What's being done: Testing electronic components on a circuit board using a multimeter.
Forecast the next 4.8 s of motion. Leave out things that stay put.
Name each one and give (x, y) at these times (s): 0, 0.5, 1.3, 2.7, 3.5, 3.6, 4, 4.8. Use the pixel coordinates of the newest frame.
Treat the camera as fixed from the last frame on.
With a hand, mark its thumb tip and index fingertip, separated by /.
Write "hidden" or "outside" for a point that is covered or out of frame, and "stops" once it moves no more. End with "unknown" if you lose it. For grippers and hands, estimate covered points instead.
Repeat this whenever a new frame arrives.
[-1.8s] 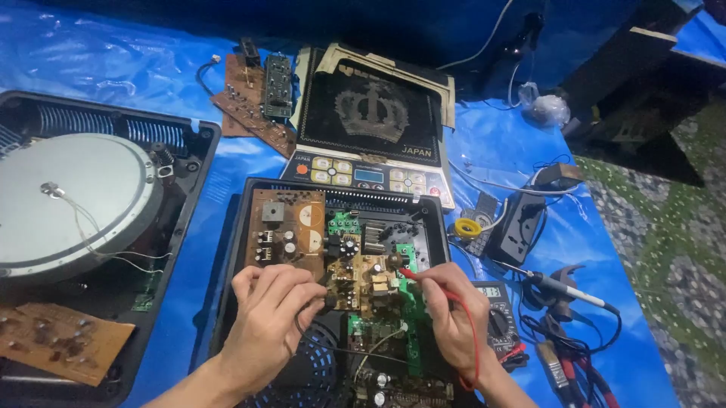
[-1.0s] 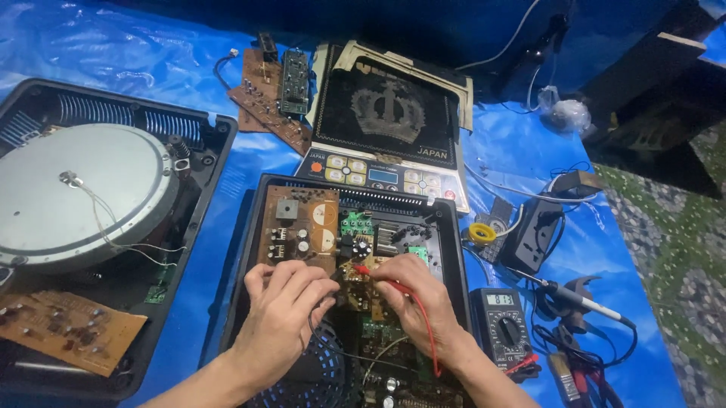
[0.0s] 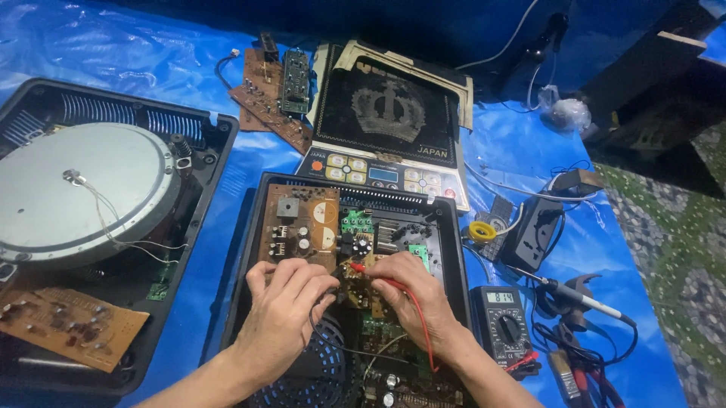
red multimeter probe: (368, 272) (368, 273) (375, 274) hidden hidden (403, 337) (389, 277) (393, 277)

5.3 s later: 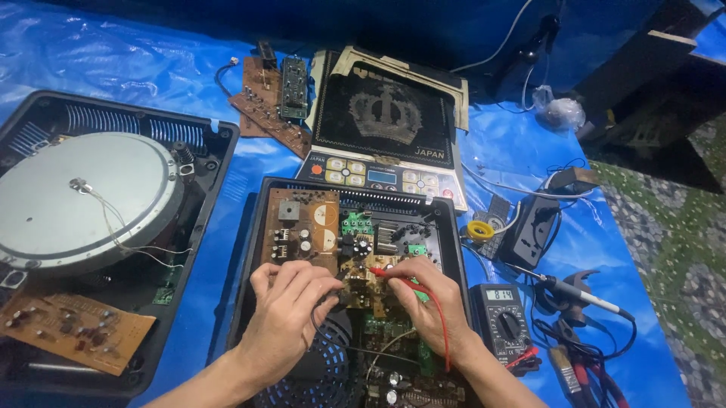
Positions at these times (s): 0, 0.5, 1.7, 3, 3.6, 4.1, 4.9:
red multimeter probe: (390, 275) (390, 277) (386, 273) (379, 281) (374, 280) stops
right hand: (392, 280)/(386, 277) (393, 281)/(387, 279) (388, 280)/(382, 275) (387, 291)/(379, 282) (379, 292)/(373, 284) stops

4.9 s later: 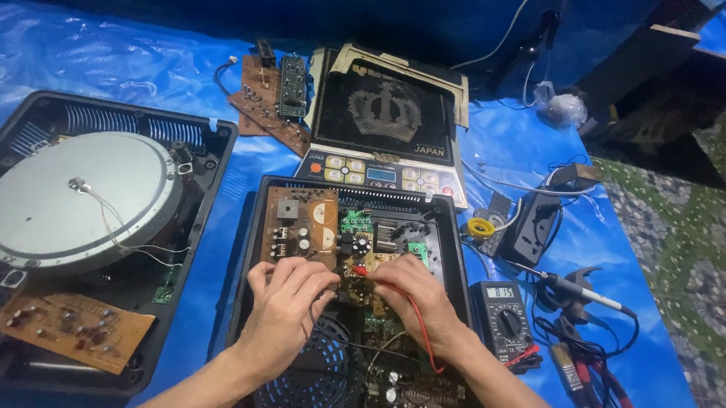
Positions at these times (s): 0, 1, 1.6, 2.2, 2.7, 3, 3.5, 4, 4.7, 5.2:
red multimeter probe: (371, 277) (383, 268) stops
right hand: (377, 291)/(369, 278) (387, 280)/(379, 273) (387, 279)/(383, 274) (389, 278)/(385, 274) (391, 276)/(384, 270) stops

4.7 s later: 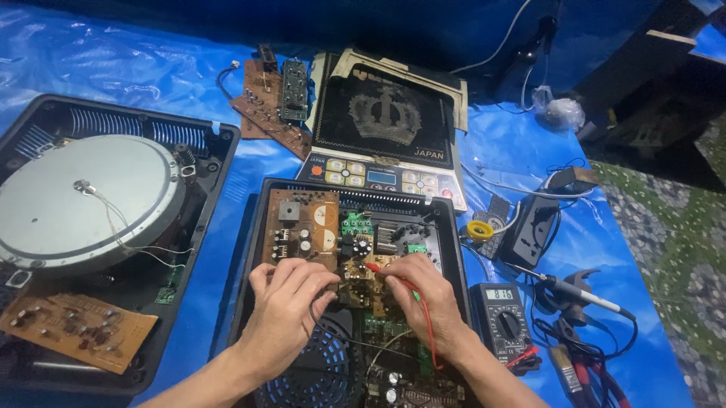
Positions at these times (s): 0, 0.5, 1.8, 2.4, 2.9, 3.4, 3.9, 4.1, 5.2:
right hand: (386, 279)/(381, 274) (388, 276)/(380, 270) (392, 272)/(380, 267) (398, 268)/(386, 264) stops

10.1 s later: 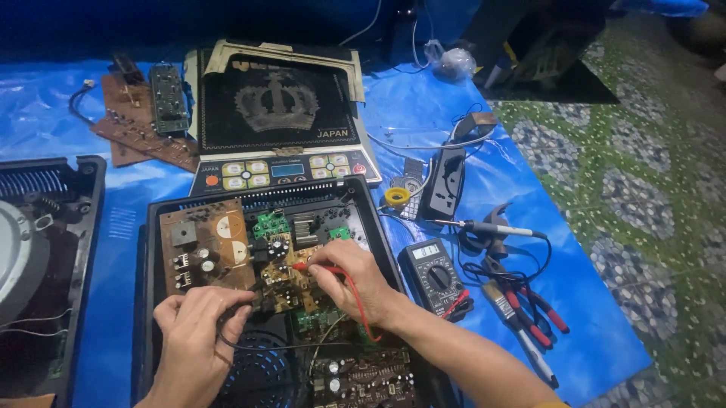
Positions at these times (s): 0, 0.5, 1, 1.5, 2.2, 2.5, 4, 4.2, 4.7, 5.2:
black multimeter probe: (233, 308) (234, 308) (233, 308) (234, 307) (234, 309) (233, 311) (238, 317) (239, 317) (242, 317) (246, 317)
left hand: (246, 309)/(254, 300) (247, 308)/(255, 301) (248, 309)/(255, 300) (247, 307)/(255, 301) (248, 308)/(255, 301) (248, 311)/(254, 302) (254, 314)/(260, 308) (255, 315)/(261, 308) stops

